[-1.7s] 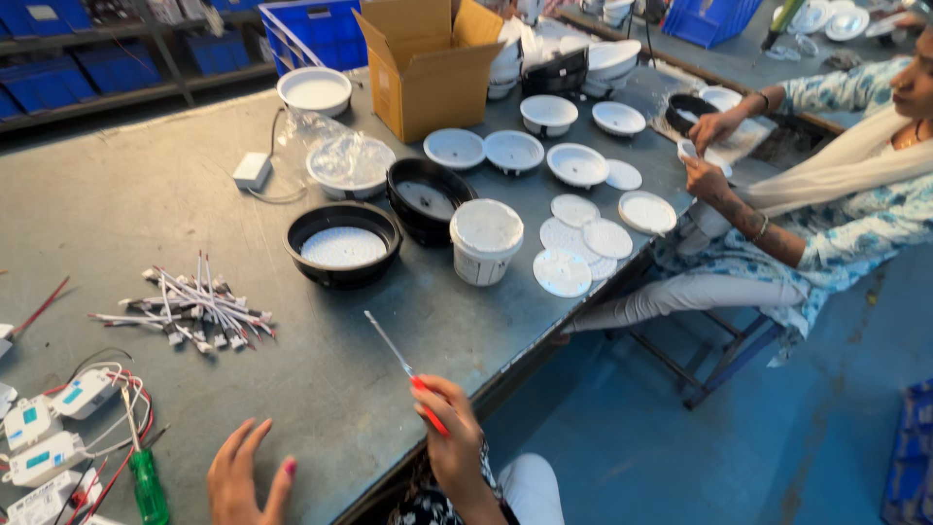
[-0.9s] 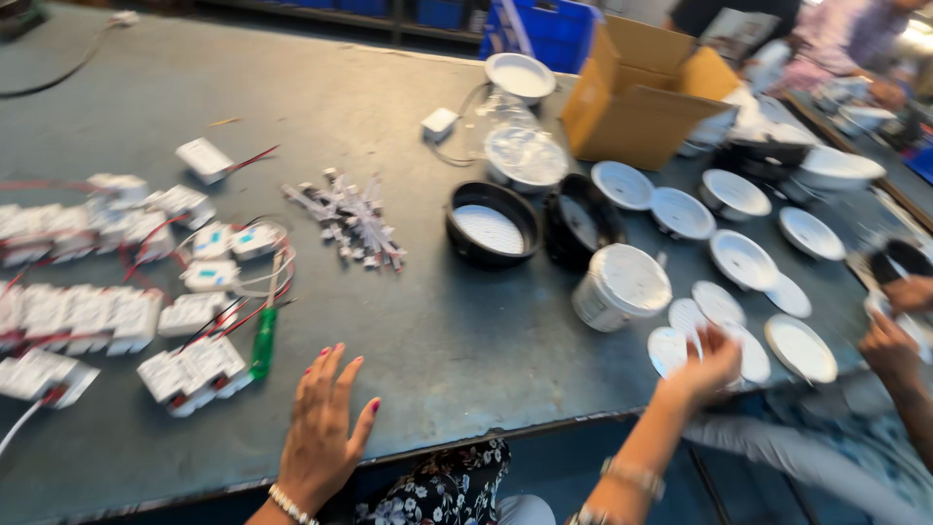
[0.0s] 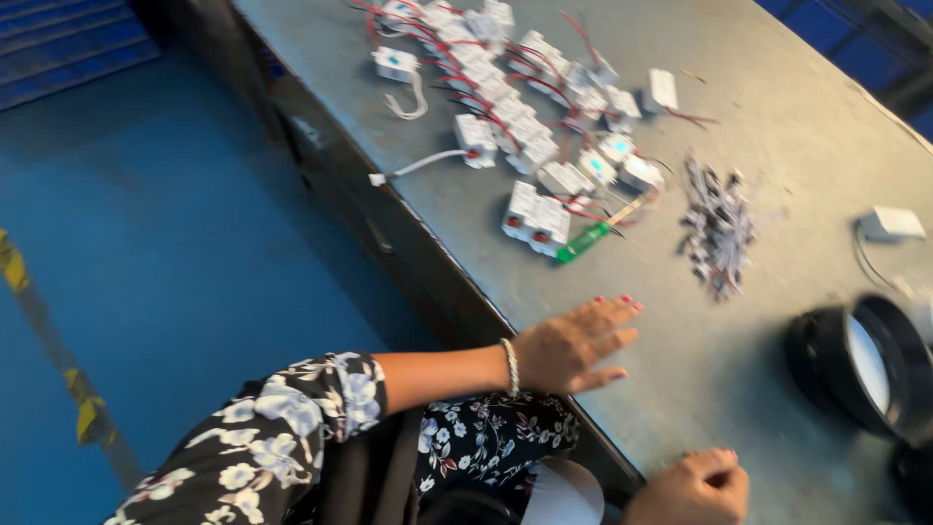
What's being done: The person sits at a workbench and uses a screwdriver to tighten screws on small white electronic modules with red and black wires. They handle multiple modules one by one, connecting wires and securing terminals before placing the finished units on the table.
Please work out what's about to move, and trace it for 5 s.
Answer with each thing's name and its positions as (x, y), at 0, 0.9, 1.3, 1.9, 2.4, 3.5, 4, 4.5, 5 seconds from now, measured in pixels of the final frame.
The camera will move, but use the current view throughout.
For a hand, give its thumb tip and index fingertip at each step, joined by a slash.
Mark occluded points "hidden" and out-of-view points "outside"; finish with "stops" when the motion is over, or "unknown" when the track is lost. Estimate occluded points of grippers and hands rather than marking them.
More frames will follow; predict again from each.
left hand: (619, 378)/(631, 330) (507, 276)/(545, 265) (531, 330)/(550, 281) (555, 347)/(567, 314) (517, 283)/(542, 294) (461, 257)/(457, 255) (543, 334)/(571, 317) (531, 354)/(554, 311) (491, 287)/(506, 309)
right hand: (720, 445)/(689, 453) (697, 468)/(667, 474) (702, 447)/(682, 460) (676, 432)/(673, 447) (679, 440)/(677, 453) unknown

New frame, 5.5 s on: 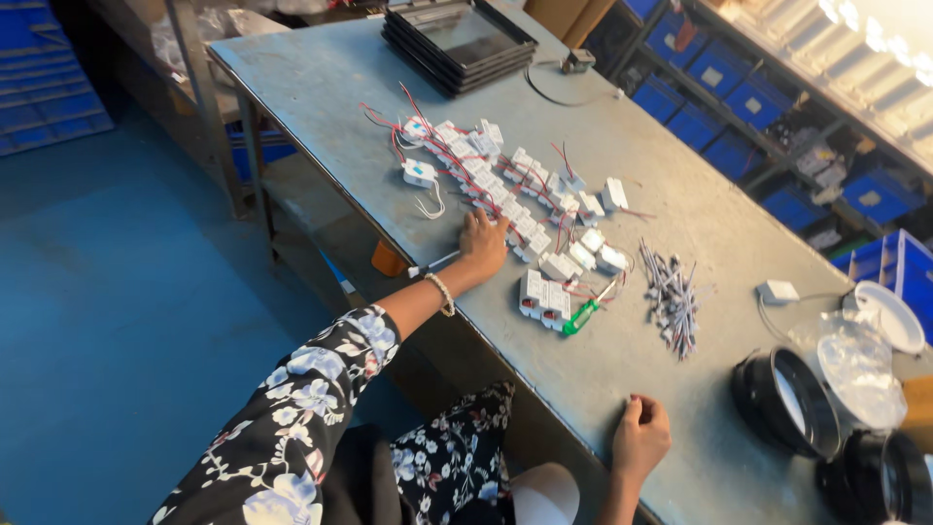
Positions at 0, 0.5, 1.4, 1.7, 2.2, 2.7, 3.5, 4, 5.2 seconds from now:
white module with white cable: (481, 233) (335, 123) (326, 125) stops
pair of white modules with red and black wires: (544, 299) (544, 299) (544, 299) (544, 299) (541, 293) (569, 289) (599, 392) stops
short white connector wire: hidden hidden hidden hidden hidden hidden (666, 275) (702, 217) (566, 433)
left hand: (505, 252)/(502, 226) (351, 145)/(356, 125) (432, 146)/(409, 119) (469, 180)/(449, 136) (539, 312)/(553, 278) (568, 304)/(571, 277) (678, 259)/(660, 268) (711, 202)/(710, 205) (561, 429)/(561, 439)
right hand: (638, 401)/(636, 399) (639, 403)/(638, 400) (621, 402)/(622, 402) (618, 393)/(623, 396) (617, 395)/(616, 396) (624, 395)/(621, 392) (651, 409)/(650, 403) (647, 413)/(648, 408) (595, 458)/(587, 438)

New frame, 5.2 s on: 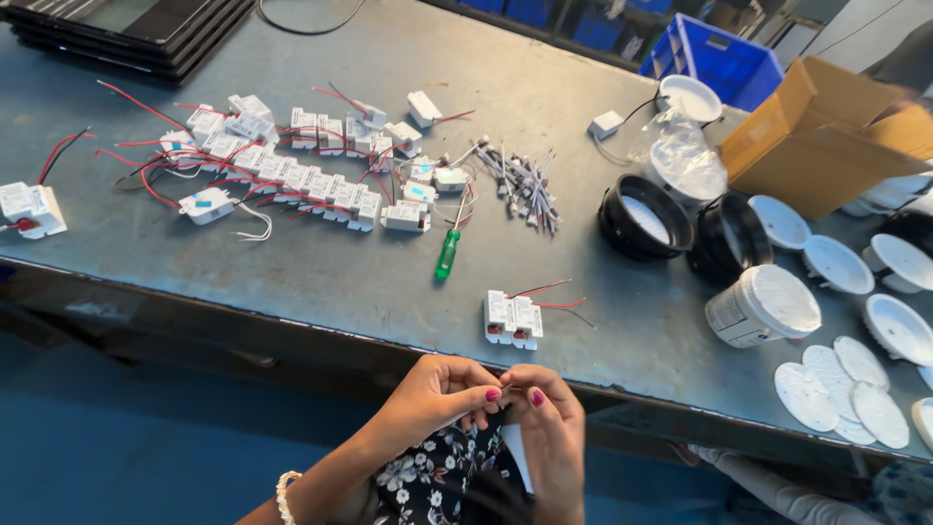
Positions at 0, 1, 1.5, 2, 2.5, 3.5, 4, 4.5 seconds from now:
short white connector wire: (500, 389) (495, 435) (504, 433) (499, 418) (502, 413) (489, 411) (444, 343) (448, 320)
left hand: (493, 392)/(499, 396) (489, 436)/(486, 441) (492, 425)/(486, 431) (496, 414)/(493, 420) (496, 400)/(503, 399) (487, 416)/(487, 415) (436, 347)/(438, 349) (447, 322)/(445, 324)
right hand: (535, 393)/(520, 379) (507, 440)/(504, 430) (527, 416)/(526, 407) (514, 422)/(511, 413) (523, 407)/(512, 406) (496, 404)/(498, 398) (452, 335)/(439, 329) (462, 318)/(462, 311)

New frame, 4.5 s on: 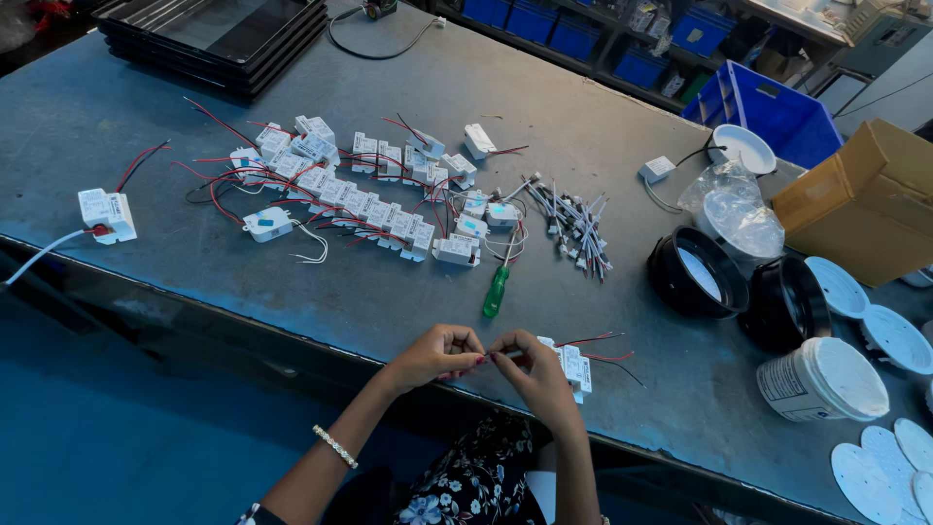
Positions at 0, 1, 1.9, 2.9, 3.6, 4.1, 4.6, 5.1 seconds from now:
green-handled screwdriver: (500, 279) (691, 281) (582, 394) (703, 426) (639, 396) (626, 389) stops
short white connector wire: (481, 357) (459, 348) (533, 381) (516, 391) stops
left hand: (479, 359)/(477, 361) (473, 348)/(474, 347) (544, 388)/(544, 386) (547, 391)/(547, 384) (550, 393)/(550, 384) (550, 393)/(550, 385) (556, 395)/(551, 389) (548, 391)/(548, 384)
right hand: (495, 357)/(495, 350) (701, 285)/(715, 279) (566, 396)/(574, 361) (791, 440)/(706, 429) (709, 399)/(655, 410) (685, 382)/(641, 400) (683, 383)/(639, 400) (695, 381)/(647, 396)

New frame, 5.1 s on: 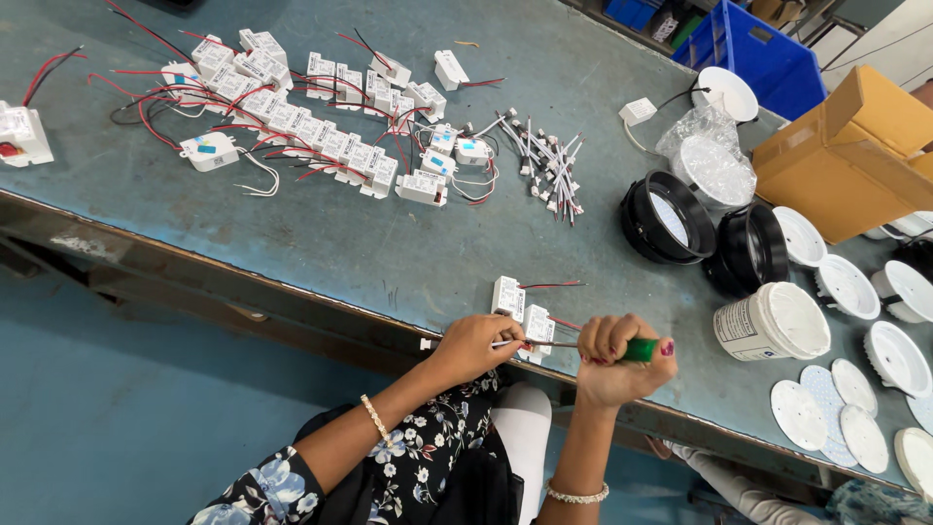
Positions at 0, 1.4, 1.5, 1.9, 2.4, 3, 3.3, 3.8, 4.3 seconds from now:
green-handled screwdriver: (605, 347) (590, 336) (589, 337) (590, 336) (588, 336) (579, 331) (583, 333) (588, 332) (591, 335)
right hand: (673, 344)/(620, 356) (648, 319)/(602, 341) (648, 320)/(602, 341) (648, 320)/(602, 342) (643, 320)/(599, 342) (627, 316)/(589, 338) (627, 316)/(590, 338) (634, 317)/(593, 338) (637, 320)/(599, 341)

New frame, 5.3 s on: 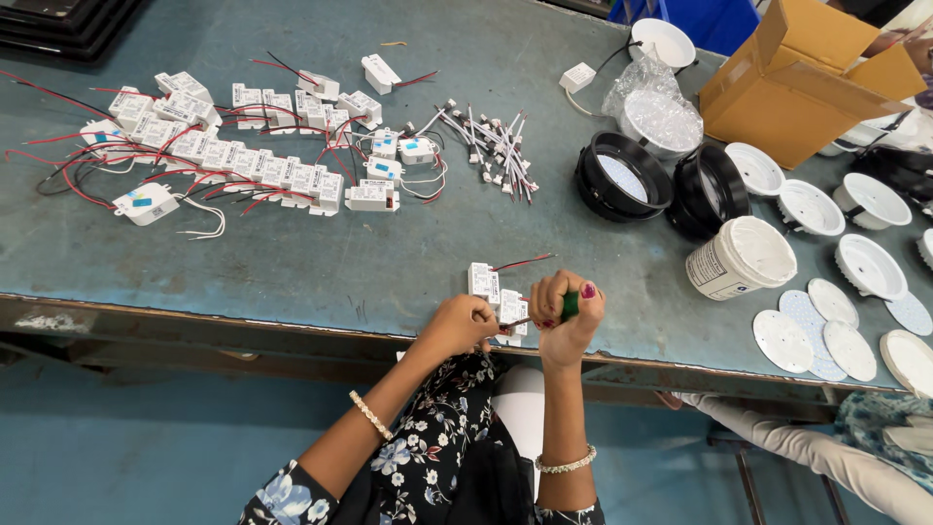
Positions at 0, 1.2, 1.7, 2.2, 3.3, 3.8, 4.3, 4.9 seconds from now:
short white connector wire: (459, 337) (459, 332) (465, 331) (477, 335) (478, 338) (476, 366) (468, 361) (464, 364)

